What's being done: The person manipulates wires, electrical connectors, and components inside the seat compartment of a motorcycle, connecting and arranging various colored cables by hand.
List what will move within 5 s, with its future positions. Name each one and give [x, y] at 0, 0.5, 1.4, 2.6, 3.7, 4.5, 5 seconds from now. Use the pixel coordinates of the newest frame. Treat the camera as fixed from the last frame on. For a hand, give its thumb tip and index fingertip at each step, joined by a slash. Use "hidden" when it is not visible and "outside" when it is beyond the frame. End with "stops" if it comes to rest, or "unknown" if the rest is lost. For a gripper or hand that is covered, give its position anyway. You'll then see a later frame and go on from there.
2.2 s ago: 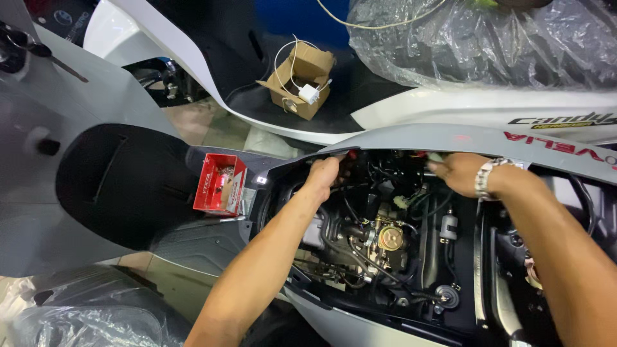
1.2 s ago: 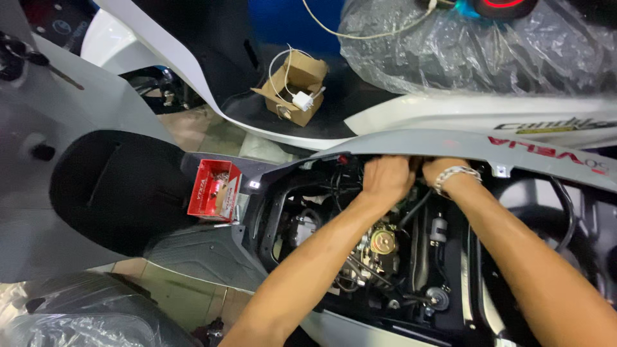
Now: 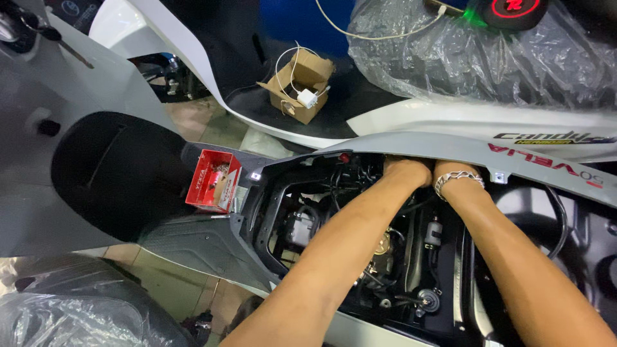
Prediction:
black cable with white plug: hidden hidden hidden [452, 176] [449, 173] [443, 173] [439, 172]
left hand: [429, 172]/[427, 153] [430, 167]/[423, 160] [441, 146]/[430, 139] [440, 151]/[437, 141] [432, 144]/[425, 138] [435, 162]/[433, 152] [426, 158]/[424, 148]
right hand: [442, 165]/[442, 157] [444, 171]/[445, 162] [477, 196]/[489, 185] [488, 192]/[498, 189] [484, 189]/[496, 182] [490, 205]/[498, 187] [473, 191]/[471, 190]

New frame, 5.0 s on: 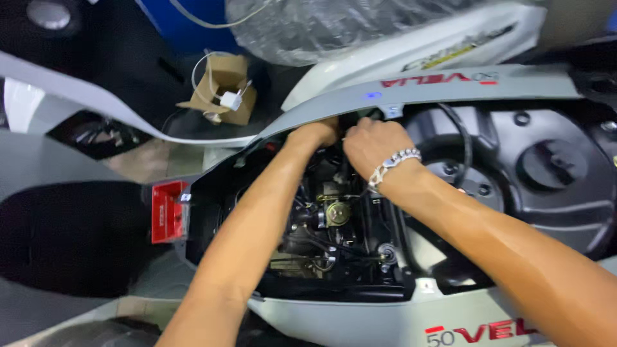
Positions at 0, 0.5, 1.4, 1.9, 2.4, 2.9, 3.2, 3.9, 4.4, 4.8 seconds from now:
black cable with white plug: [342, 135] [339, 140] [341, 141] hidden hidden hidden hidden hidden [326, 160] [329, 156]
left hand: [337, 124]/[334, 114] [332, 118]/[333, 107] [324, 121]/[327, 109] [326, 129]/[330, 113] [340, 115]/[338, 111] [334, 127]/[338, 117] [338, 125]/[341, 113] [338, 124]/[338, 114] [319, 170]/[305, 155] [319, 179]/[317, 167]
right hand: [359, 144]/[362, 143] [348, 131]/[351, 128] [351, 116]/[353, 109] [344, 114]/[346, 106] [340, 116]/[343, 109] [340, 116]/[344, 110] [339, 116]/[343, 110] [338, 114]/[345, 109] [352, 169]/[362, 163] [344, 198]/[341, 177]

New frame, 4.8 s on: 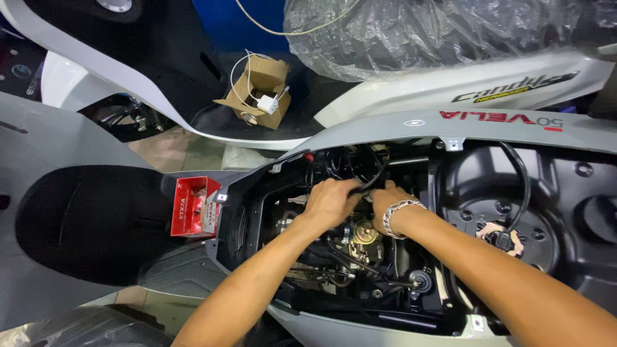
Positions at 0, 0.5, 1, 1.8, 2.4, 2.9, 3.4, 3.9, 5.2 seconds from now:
black cable with white plug: [372, 177] [371, 170] [382, 160] hidden hidden hidden hidden hidden hidden
black-sleeved bundle of colored wires and connectors: [337, 166] [337, 166] [337, 166] [337, 166] [337, 166] [346, 193] [336, 200] [315, 198] [328, 198]
left hand: [359, 199]/[358, 187] [363, 171]/[372, 159] [373, 170]/[378, 157] [365, 192]/[375, 168] [335, 211]/[334, 200] [353, 209]/[342, 199] [328, 204]/[326, 199] [314, 190]/[316, 190] [338, 217]/[337, 203]
right hand: [380, 221]/[376, 198] [386, 200]/[377, 174] [391, 152]/[389, 148] [390, 168]/[387, 139] [394, 186]/[399, 169] [377, 200]/[375, 188] [366, 215]/[341, 183] [335, 195]/[334, 169] [346, 185]/[357, 177]

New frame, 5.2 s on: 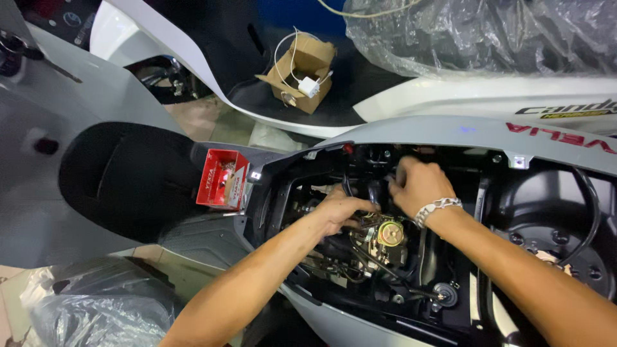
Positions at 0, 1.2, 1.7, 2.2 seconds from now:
black-sleeved bundle of colored wires and connectors: [372, 191] [346, 192] [346, 192] [335, 192]
left hand: [376, 211]/[376, 196] [345, 207]/[345, 198] [353, 222]/[345, 199] [339, 199]/[332, 186]
right hand: [391, 180]/[403, 173] [366, 168]/[379, 184] [370, 165]/[385, 173] [355, 173]/[351, 193]

